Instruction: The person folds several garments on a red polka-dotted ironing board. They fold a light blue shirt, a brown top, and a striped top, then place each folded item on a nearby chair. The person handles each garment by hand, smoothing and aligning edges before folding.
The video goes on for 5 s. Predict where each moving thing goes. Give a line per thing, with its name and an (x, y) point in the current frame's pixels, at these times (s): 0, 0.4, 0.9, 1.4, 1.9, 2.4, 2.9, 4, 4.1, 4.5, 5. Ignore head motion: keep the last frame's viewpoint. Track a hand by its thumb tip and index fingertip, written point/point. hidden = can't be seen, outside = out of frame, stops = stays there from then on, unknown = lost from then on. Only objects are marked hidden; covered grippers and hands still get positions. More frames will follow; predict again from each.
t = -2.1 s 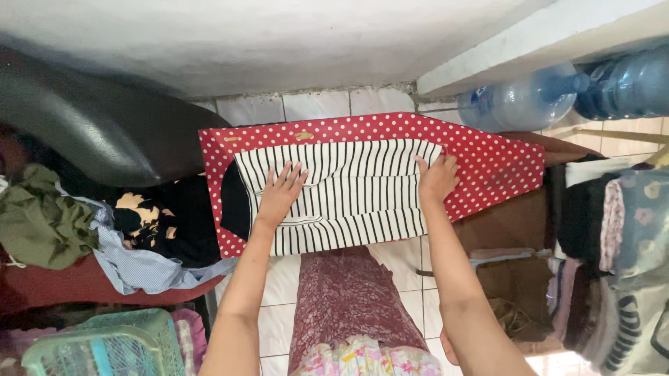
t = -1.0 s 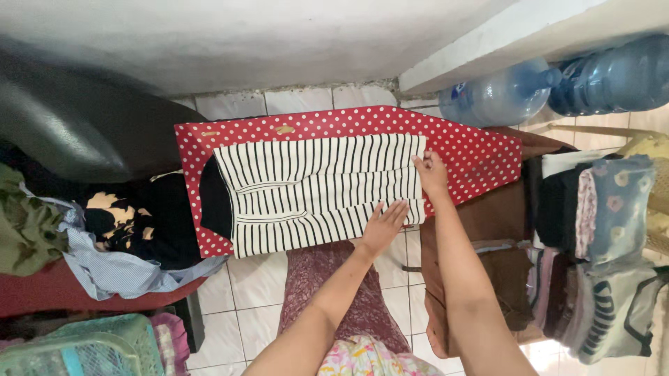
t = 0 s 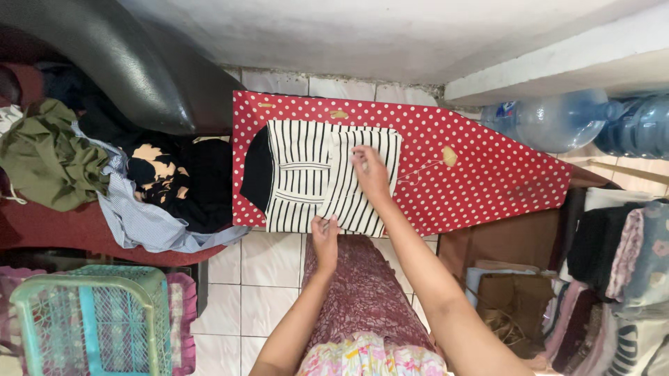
black-and-white striped top with black collar: (324, 179) (323, 177) (323, 177) (323, 177) (322, 178) (318, 182) (286, 177) (288, 177) (291, 171) (333, 179) (329, 181)
left hand: (333, 219)/(326, 214) (330, 224)/(328, 219) (342, 214)/(333, 194) (338, 205)/(343, 194) (346, 200)/(348, 175) (346, 197)/(353, 183) (268, 149)/(272, 147) (304, 212)/(289, 194) (287, 204)/(282, 189) (256, 164)/(287, 164) (302, 170)/(281, 157)
right hand: (352, 159)/(357, 149) (359, 144)/(358, 133) (430, 172)/(431, 170) (336, 204)/(333, 200) (390, 185)/(400, 176) (362, 190)/(371, 171) (266, 201)/(266, 174) (303, 178)/(309, 170) (301, 174)/(306, 163) (346, 217)/(323, 202) (338, 176)/(351, 159)

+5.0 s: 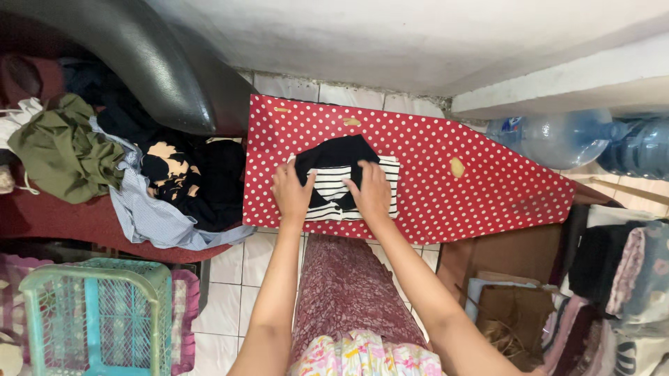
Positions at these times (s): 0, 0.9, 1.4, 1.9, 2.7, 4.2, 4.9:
black-and-white striped top with black collar: (339, 186) (339, 189) (342, 185) (339, 190) (343, 177) (431, 250) outside
left hand: (313, 175)/(292, 162) (284, 161)/(286, 153) (355, 202)/(355, 179) (343, 219)/(341, 216) (288, 156)/(284, 154) (363, 206)/(363, 192) (458, 352)/(451, 340)
right hand: (347, 182)/(362, 165) (391, 168)/(389, 159) (373, 193)/(367, 186) (383, 187)/(383, 182) (394, 154)/(398, 151) (446, 265)/(450, 255) outside

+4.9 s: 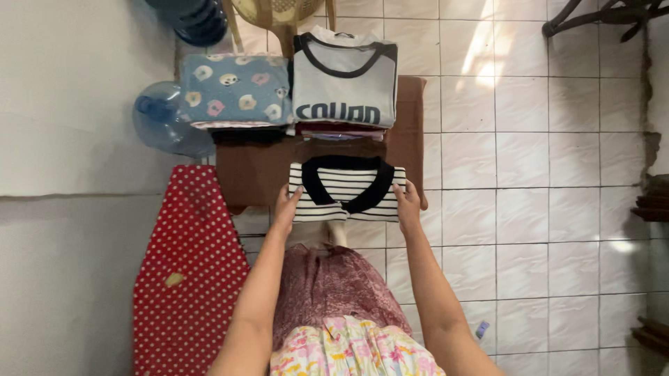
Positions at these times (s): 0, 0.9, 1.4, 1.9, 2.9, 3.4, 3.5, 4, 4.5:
black-and-white striped top with black collar: (346, 190) (362, 154) (363, 147) (365, 173) (360, 148) (360, 148) (360, 148) hidden hidden
left hand: (301, 186)/(297, 180) (319, 173)/(313, 169) (354, 163)/(352, 149) (346, 165)/(342, 167) (346, 176)/(339, 157) (297, 251)/(273, 246) (285, 296)/(259, 301) outside outside
right hand: (396, 183)/(397, 175) (398, 168)/(410, 156) (386, 168)/(390, 150) (393, 167)/(393, 164) (373, 179)/(385, 159) (344, 211)/(335, 185) (326, 237)/(310, 215) (290, 373)/outside outside

